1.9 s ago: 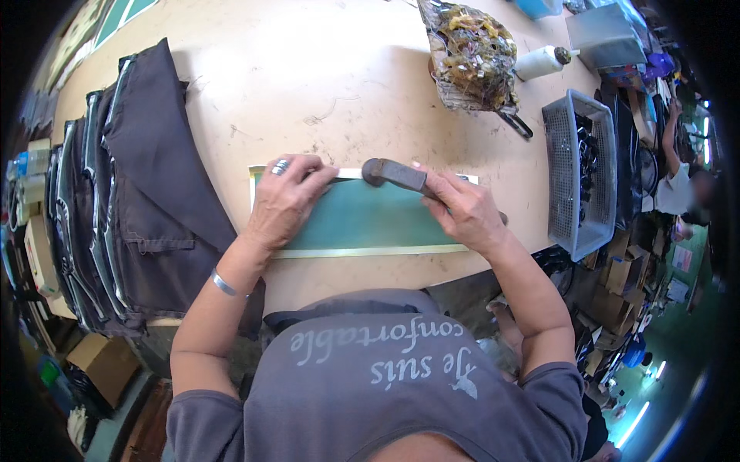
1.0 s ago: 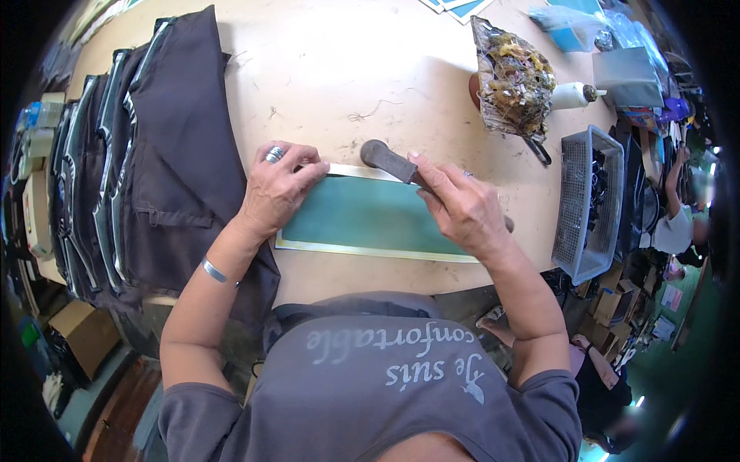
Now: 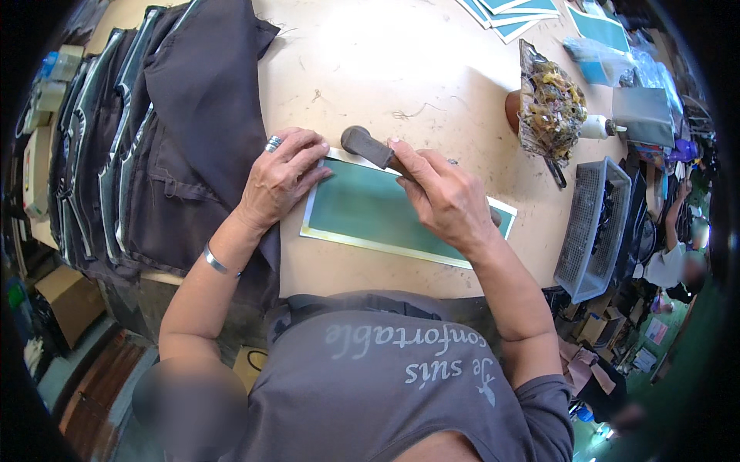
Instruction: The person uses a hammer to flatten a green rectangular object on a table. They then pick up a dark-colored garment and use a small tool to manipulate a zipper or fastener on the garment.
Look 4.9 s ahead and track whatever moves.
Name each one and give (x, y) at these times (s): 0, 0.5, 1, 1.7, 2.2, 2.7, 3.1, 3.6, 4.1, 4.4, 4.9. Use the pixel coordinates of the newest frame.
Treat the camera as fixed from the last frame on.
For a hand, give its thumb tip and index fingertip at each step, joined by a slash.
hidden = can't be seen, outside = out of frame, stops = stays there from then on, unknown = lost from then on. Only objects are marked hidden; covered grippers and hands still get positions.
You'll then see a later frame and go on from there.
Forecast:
hammer with wooden handle: (405, 170) (384, 155) (467, 207) (560, 240) (549, 249) (549, 260) (523, 264) (521, 241) (529, 220) stops
green rectangular panel: (391, 214) (391, 215) (411, 217) (489, 195) (482, 200) (431, 199) (431, 198) (413, 197) stops
left hand: (321, 175)/(323, 151) (321, 170)/(298, 97) (321, 174)/(345, 148) (448, 228)/(478, 181) (453, 195)/(472, 162) (441, 170)/(448, 162) (433, 173)/(447, 157) (482, 185)/(495, 176) (482, 194)/(496, 185) (481, 188)/(497, 182) (458, 186)/(475, 175)
right hand: (405, 185)/(395, 145) (382, 173)/(373, 132) (466, 221)/(467, 187) (547, 249)/(565, 234) (536, 258)/(553, 246) (539, 268)/(557, 255) (516, 273)/(531, 254) (512, 249)/(532, 224) (526, 228)/(544, 207) (527, 229)/(545, 208) (525, 227)/(544, 202)

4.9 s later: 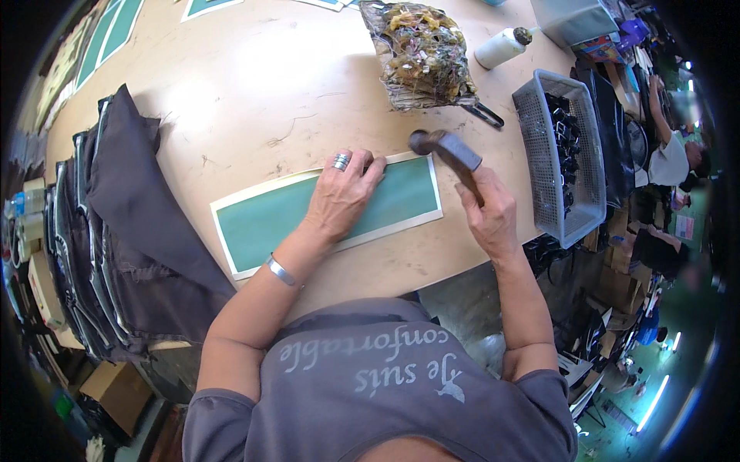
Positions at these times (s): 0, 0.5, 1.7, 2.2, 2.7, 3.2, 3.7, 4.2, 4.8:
hammer with wooden handle: (464, 173) (444, 171) (385, 182) (358, 189) (332, 196) (303, 201) (275, 206) (240, 218) (223, 226)
green rectangular panel: (324, 211) (329, 212) (330, 216) (327, 218) (321, 221) (319, 222) (314, 224) (308, 226) (302, 232)
left hand: (370, 178)/(383, 159) (354, 182)/(361, 169) (312, 198)/(314, 186) (280, 207)/(295, 189) (271, 209)/(278, 196) (250, 219)/(256, 202) (232, 227)/(233, 211) (234, 231)/(220, 217) (236, 230)/(174, 192)
right hand: (462, 188)/(468, 152) (449, 186)/(448, 147) (398, 192)/(383, 157) (376, 196)/(352, 166) (356, 202)/(327, 173) (335, 204)/(304, 179) (311, 210)/(275, 184) (280, 216)/(242, 192) (257, 222)/(222, 204)

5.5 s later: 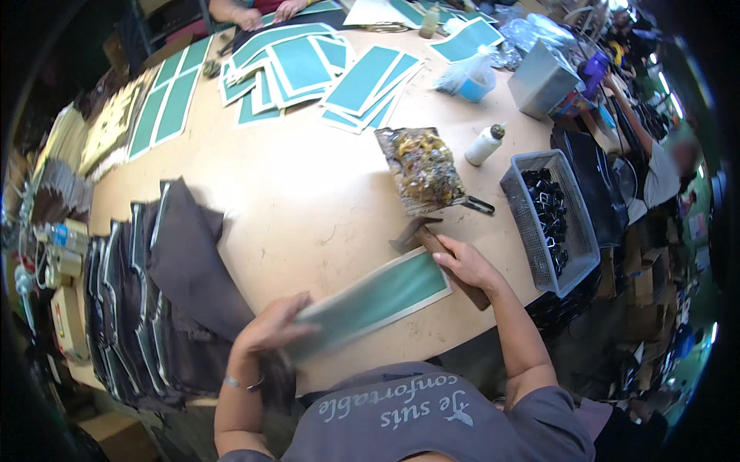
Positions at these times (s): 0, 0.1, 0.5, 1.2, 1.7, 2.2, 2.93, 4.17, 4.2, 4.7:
green rectangular panel: (364, 305) (330, 333) (331, 88) (378, 57) (363, 87) stops
dark fabric piece with curved black trim: hidden hidden hidden hidden hidden hidden (91, 376) (99, 333) (99, 333) (60, 359)
left hand: (316, 333)/(309, 314) (281, 357)/(278, 317) (282, 34)/(299, 4) (342, 46)/(351, 37) (339, 208)/(334, 187) (258, 334)/(228, 323) (163, 360)/(155, 359) (99, 372)/(103, 378) (99, 374)/(103, 379) unknown
right hand: (438, 257)/(435, 238) (444, 265)/(446, 243) (439, 284)/(449, 250) (439, 288)/(446, 254) (449, 275)/(453, 245) (450, 271)/(449, 238) (377, 263)/(374, 234) (345, 265)/(342, 241) stops

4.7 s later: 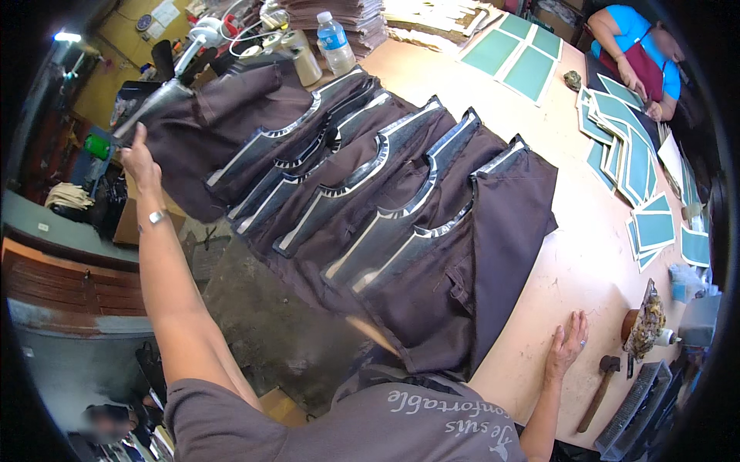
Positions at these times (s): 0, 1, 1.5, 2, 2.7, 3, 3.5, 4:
dark fabric piece with curved black trim: (202, 125) (571, 397) (565, 394) (562, 385) (581, 389) (578, 377) (582, 397) (595, 405)
left hand: (141, 122)/(139, 127) (585, 351)/(577, 353) (555, 355)/(562, 344) (563, 402)/(578, 383) (578, 391)/(594, 385) (562, 375)/(575, 373) (564, 387)/(563, 381) (564, 392)/(569, 381)
right hand: (562, 331)/(575, 314) (587, 356)/(597, 335) (568, 381)/(580, 374) (579, 391)/(585, 372) (581, 387)/(587, 369) (570, 379)/(574, 375) (572, 392)/(578, 384) (581, 407)/(584, 400)

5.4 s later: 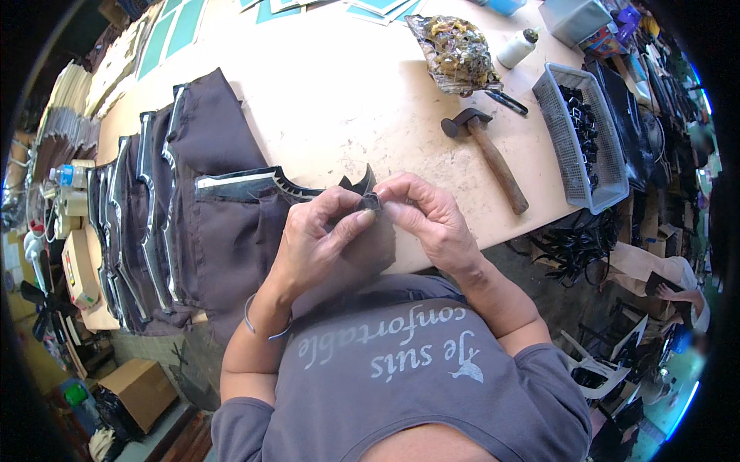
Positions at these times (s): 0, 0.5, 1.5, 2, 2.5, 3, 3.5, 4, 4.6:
dark fabric piece with curved black trim: (295, 225) (292, 225) (312, 224) (306, 227) (306, 222) (305, 225) (306, 222) (324, 225) (322, 224)
black thread snips: (508, 102) (508, 102) (499, 98) (510, 132) (416, 181) (421, 201) (407, 173) (516, 135) (520, 144)
left hand: (367, 216)/(362, 210) (373, 217)/(366, 207) (324, 181)/(336, 187) (361, 191)/(357, 184) (372, 194)/(367, 187) (377, 197)/(370, 187) (383, 200)/(376, 188) (361, 208)/(362, 207) (334, 213)/(332, 214)
right hand: (385, 204)/(375, 206) (393, 204)/(387, 203) (504, 116)/(503, 96) (512, 147)/(512, 137) (435, 195)/(416, 158) (450, 214)/(429, 183) (433, 191)/(414, 161) (518, 146)/(525, 129) (355, 212)/(341, 179)

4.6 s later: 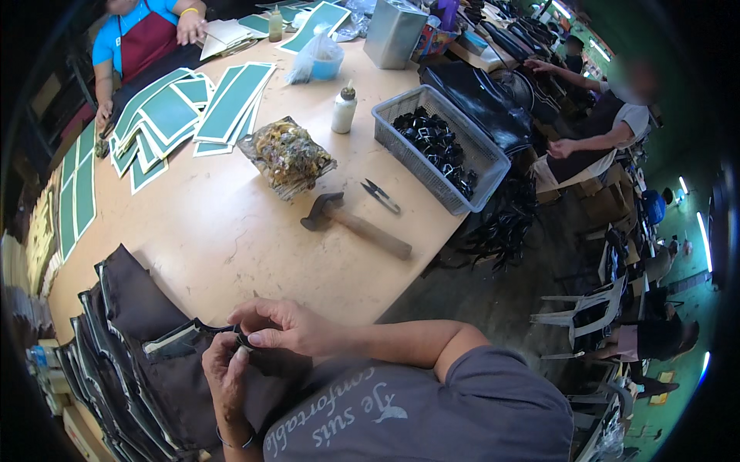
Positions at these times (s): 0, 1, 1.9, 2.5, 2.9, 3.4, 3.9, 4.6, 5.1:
dark fabric piece with curved black trim: (237, 356) (203, 364) (206, 364) (207, 364) (208, 364) (210, 362) (208, 362) (212, 358) (215, 359)
left hand: (243, 344)/(244, 344) (249, 359)/(243, 346) (257, 368)/(257, 355) (258, 377)/(262, 361) (257, 375)/(259, 359) (266, 360)/(262, 350) (261, 362)/(261, 356) (256, 346)/(261, 358) (253, 340)/(263, 352)
right hand: (253, 339)/(233, 319) (253, 340)/(215, 328) (271, 340)/(229, 326) (268, 361)/(231, 342) (274, 363)/(234, 338) (274, 349)/(238, 317) (261, 339)/(225, 319) (277, 336)/(241, 319) (278, 335)/(248, 319)

